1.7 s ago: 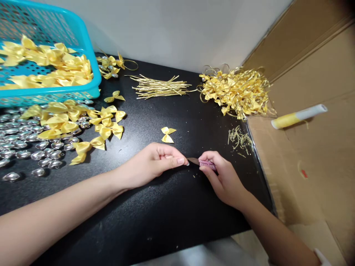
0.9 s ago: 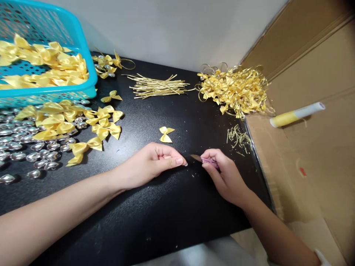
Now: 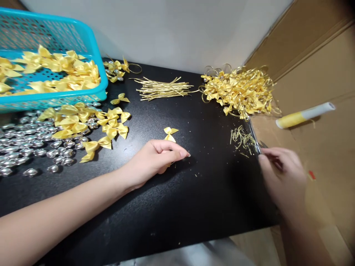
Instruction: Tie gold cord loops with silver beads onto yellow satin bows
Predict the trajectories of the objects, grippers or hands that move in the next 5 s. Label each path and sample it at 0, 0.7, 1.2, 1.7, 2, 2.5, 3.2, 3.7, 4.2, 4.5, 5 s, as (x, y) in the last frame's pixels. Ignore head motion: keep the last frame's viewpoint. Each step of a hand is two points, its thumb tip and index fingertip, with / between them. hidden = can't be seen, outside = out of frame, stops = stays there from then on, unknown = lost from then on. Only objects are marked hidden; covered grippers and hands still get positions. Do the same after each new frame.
pink thread snips: (266, 150) (274, 157) stops
yellow satin bow: (170, 134) (170, 134) (170, 134) (170, 134) (170, 134) (170, 133) (178, 135) (176, 143) (173, 150) (174, 144) (176, 143)
needle with thin gold thread: (189, 154) (180, 171) (170, 169) (189, 167) (197, 166) hidden hidden (178, 149) (182, 149) (184, 145) (182, 149)
left hand: (188, 152)/(186, 160) (192, 199)/(198, 200) (176, 140)/(179, 151) (205, 232)/(186, 213) (208, 224)/(187, 213) (171, 136)/(164, 123) (178, 140)/(172, 139) (178, 147)/(172, 146) (183, 153)/(181, 153) (174, 145)/(177, 141) (177, 151)/(179, 138)
right hand: (260, 156)/(257, 154) (183, 158)/(179, 163) (181, 183)/(181, 186) (178, 170)/(163, 182) (199, 148)/(185, 151) (243, 137)/(252, 166) (239, 135)/(223, 137) (176, 154)/(192, 165) (176, 156)/(180, 164) (188, 148)/(191, 159) (186, 152)/(193, 163)

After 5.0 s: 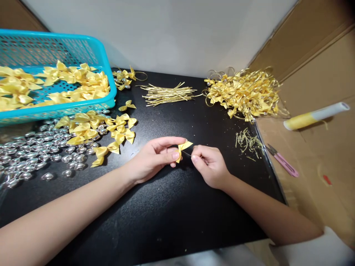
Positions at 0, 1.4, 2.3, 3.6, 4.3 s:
yellow satin bow: (182, 149) (185, 148) (183, 150) (182, 155) (184, 156)
left hand: (183, 157)/(184, 143) (183, 154)/(186, 148) (181, 156)/(185, 142) (182, 161)/(189, 148) (183, 159)/(188, 149)
right hand: (191, 157)/(199, 168) (197, 161)/(205, 175) (192, 159)/(198, 172) (189, 160)/(192, 171) (188, 158)/(192, 171)

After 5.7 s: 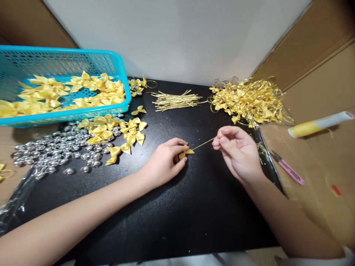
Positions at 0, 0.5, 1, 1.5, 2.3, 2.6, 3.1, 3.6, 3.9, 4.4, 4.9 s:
yellow satin bow: (186, 153) (181, 150) (182, 149) (184, 148) (186, 146) (182, 148) (193, 159) (182, 155) (188, 155) (191, 161) (194, 158)
needle with thin gold thread: (203, 144) (196, 149) (196, 150) (192, 155) (191, 157) (190, 156) (182, 144) (193, 147) (199, 148) (204, 148) (198, 145)
silver bead: hidden hidden hidden (186, 154) (189, 158) (186, 167) hidden hidden hidden (189, 155) (189, 153)
left hand: (187, 158)/(192, 153) (116, 133)/(113, 133) (129, 128)/(122, 136) (189, 162)/(190, 154) (189, 159)/(189, 161) (189, 157)/(188, 161) (172, 136)/(175, 141) (191, 158)/(192, 160) (183, 163)/(182, 161) (185, 163)/(183, 158) (194, 168)/(190, 166)
right hand: (218, 139)/(222, 134) (206, 149)/(207, 144) (200, 152)/(201, 151) (186, 170)/(189, 165) (187, 165)/(191, 162) (187, 167)/(187, 154) (187, 159)/(185, 158) (191, 161)/(187, 160) (203, 144)/(203, 141) (214, 134)/(213, 132) (209, 136)/(207, 135)

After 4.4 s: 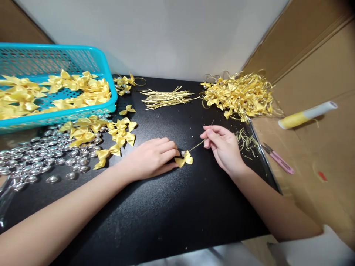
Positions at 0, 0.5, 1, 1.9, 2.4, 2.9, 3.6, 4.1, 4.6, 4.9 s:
yellow satin bow: (185, 159) (188, 156) (178, 144) (186, 154) stops
silver bead: (183, 154) (182, 152) (181, 149) (186, 159) (187, 160) (186, 158) (186, 158) (185, 159) hidden hidden
left hand: (179, 161)/(177, 156) (188, 166)/(185, 164) (175, 140)/(176, 139) (184, 155)/(183, 152) (182, 154)/(178, 158) (183, 153)/(181, 154) (181, 154)/(176, 157) (178, 156)/(177, 159) (177, 157)/(177, 160) (179, 160)/(178, 164)
right hand: (206, 130)/(205, 129) (201, 133)/(199, 132) (197, 139)/(195, 141) (190, 152)/(193, 164) (191, 152)/(194, 164) (188, 153)/(192, 163) (188, 156)/(191, 166) (187, 157)/(192, 167) (188, 156)/(193, 167) (188, 158)/(191, 169)

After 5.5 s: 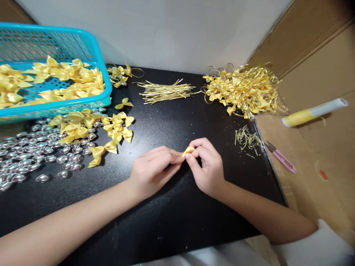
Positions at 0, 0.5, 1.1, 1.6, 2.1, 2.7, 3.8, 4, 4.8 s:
yellow satin bow: (187, 151) (184, 152) (182, 158) (188, 155) (186, 153) (185, 156) stops
needle with thin gold thread: hidden hidden hidden hidden (190, 145) (200, 141) (199, 141) (200, 140) (205, 140)
left hand: (182, 163)/(185, 167) (177, 155)/(176, 157) (180, 159)/(183, 162) (181, 157)/(181, 162) (181, 154)/(181, 156) (184, 154)/(184, 159) (188, 165)/(183, 160) (188, 164)/(187, 152) (188, 165)/(184, 162)
right hand: (189, 154)/(189, 165) (180, 166)/(183, 150) (185, 154)/(184, 156) (188, 147)/(188, 149) (193, 140)/(195, 140) (219, 119)/(221, 120) (215, 121)/(218, 122) (217, 119)/(219, 120) (222, 116)/(220, 118)

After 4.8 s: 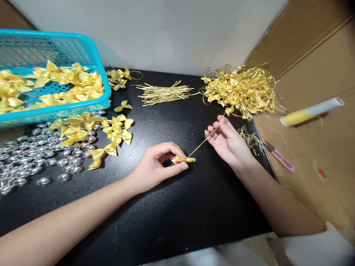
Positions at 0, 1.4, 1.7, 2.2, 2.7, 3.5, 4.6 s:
yellow satin bow: (184, 160) (189, 164) (189, 162) (184, 163) (185, 166) (182, 168) (182, 168)
needle with thin gold thread: (204, 141) (179, 142) (178, 137) stops
left hand: (187, 166)/(183, 163) (190, 174)/(189, 174) (189, 174)/(193, 168) (184, 165)/(186, 162) (182, 160)/(183, 158) (171, 143)/(161, 152) (188, 154)/(186, 147)
right hand: (220, 117)/(218, 119) (171, 125)/(180, 122) (177, 101)/(179, 100) (183, 89)/(179, 94) (183, 92)/(181, 99) (197, 146)/(196, 151) (189, 149)/(194, 152)

